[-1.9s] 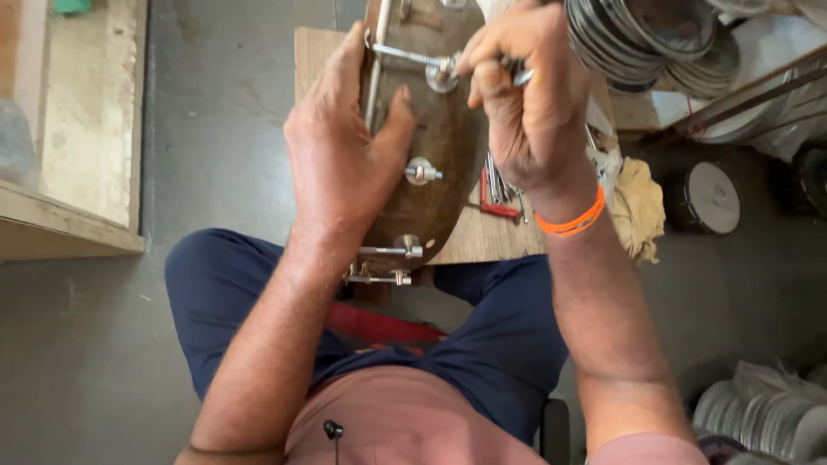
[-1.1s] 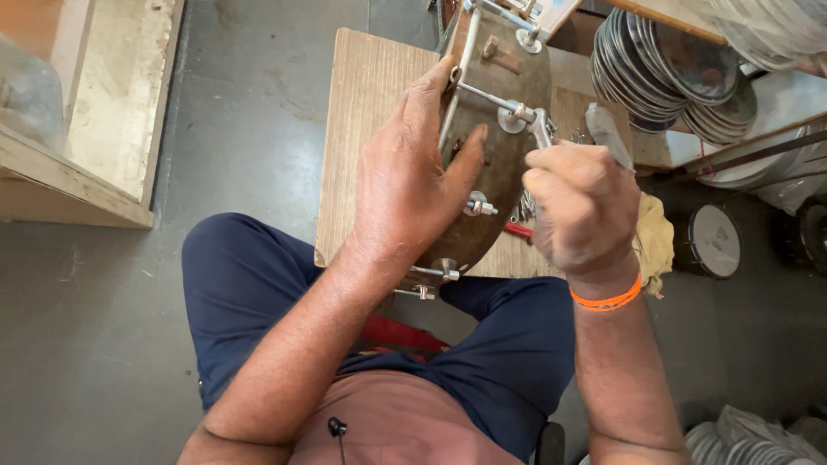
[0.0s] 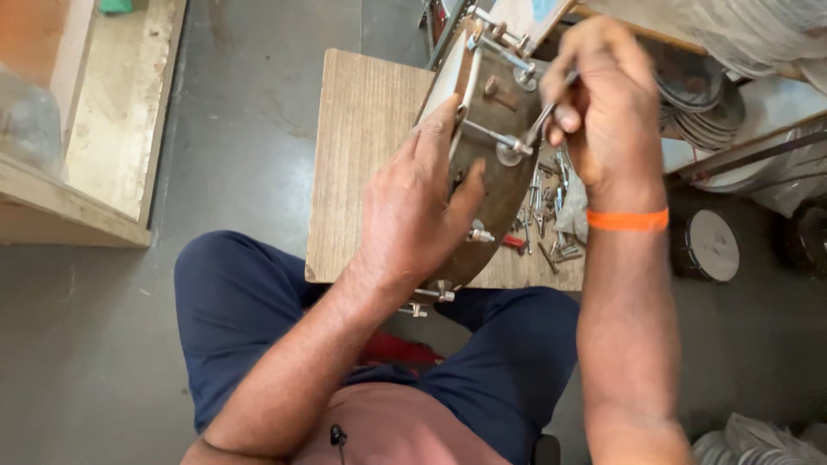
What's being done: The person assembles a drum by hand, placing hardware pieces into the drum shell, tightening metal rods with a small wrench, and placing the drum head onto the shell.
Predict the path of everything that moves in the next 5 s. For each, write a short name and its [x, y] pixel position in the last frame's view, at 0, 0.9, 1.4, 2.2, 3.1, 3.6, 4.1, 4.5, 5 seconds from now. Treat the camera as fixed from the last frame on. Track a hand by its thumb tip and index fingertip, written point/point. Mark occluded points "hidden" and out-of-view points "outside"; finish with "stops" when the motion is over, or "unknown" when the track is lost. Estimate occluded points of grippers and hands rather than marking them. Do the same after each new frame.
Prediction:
metal drum with white head and tension rods: [481, 158] [475, 143] [474, 155] [477, 160] [470, 156] [456, 177] [453, 172] [440, 145] [450, 162]
small silver open-end wrench: [549, 107] [567, 132] [595, 156] [542, 105] [552, 161] [590, 136] [548, 128] [557, 160] [568, 204]
left hand: [472, 174]/[443, 99] [479, 160]/[454, 82] [471, 169]/[439, 91] [474, 166]/[448, 94] [471, 165]/[442, 91] [435, 210]/[405, 137] [420, 216]/[403, 161] [449, 195]/[410, 127] [424, 153]/[409, 133]
right hand: [604, 36]/[578, 65] [594, 101]/[583, 116] [671, 162]/[641, 166] [582, 27]/[559, 56] [576, 152]/[570, 161] [591, 81]/[573, 84] [527, 106]/[528, 95] [516, 159]/[507, 148] [629, 221]/[626, 206]

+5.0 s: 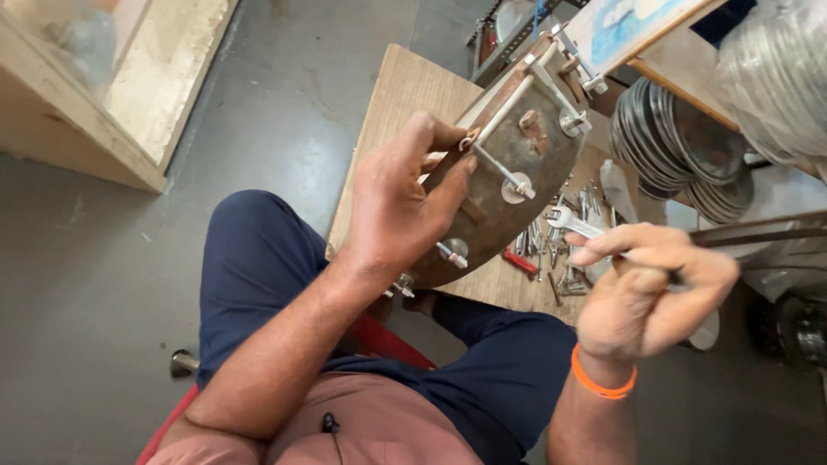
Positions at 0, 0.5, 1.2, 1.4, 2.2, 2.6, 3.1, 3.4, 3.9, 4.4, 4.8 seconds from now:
metal drum with white head and tension rods: [491, 174] [491, 156] [490, 150] [498, 144] [481, 131] [478, 155] [486, 148] [491, 138] [487, 133] [477, 136] [488, 134]
small silver open-end wrench: [598, 236] [536, 213] [572, 156] [600, 103] [549, 173] [611, 122] [615, 181] [568, 185] [545, 172] [600, 95] [575, 168]
left hand: [468, 161]/[459, 138] [476, 150]/[463, 127] [473, 172]/[476, 79] [470, 183]/[486, 94] [461, 178]/[468, 93] [483, 191]/[490, 100] [457, 183]/[462, 100] [456, 186]/[462, 95] [452, 184]/[459, 94] [456, 182]/[459, 93] [452, 177]/[455, 83]
right hand: [657, 263]/[654, 249] [509, 229]/[514, 233] [568, 165]/[571, 159] [652, 38]/[623, 65] [527, 207]/[535, 206] [667, 71]/[632, 106] [663, 211]/[636, 204] [563, 215]/[567, 215] [512, 210]/[521, 202] [678, 26]/[636, 65] [581, 205]/[584, 196]

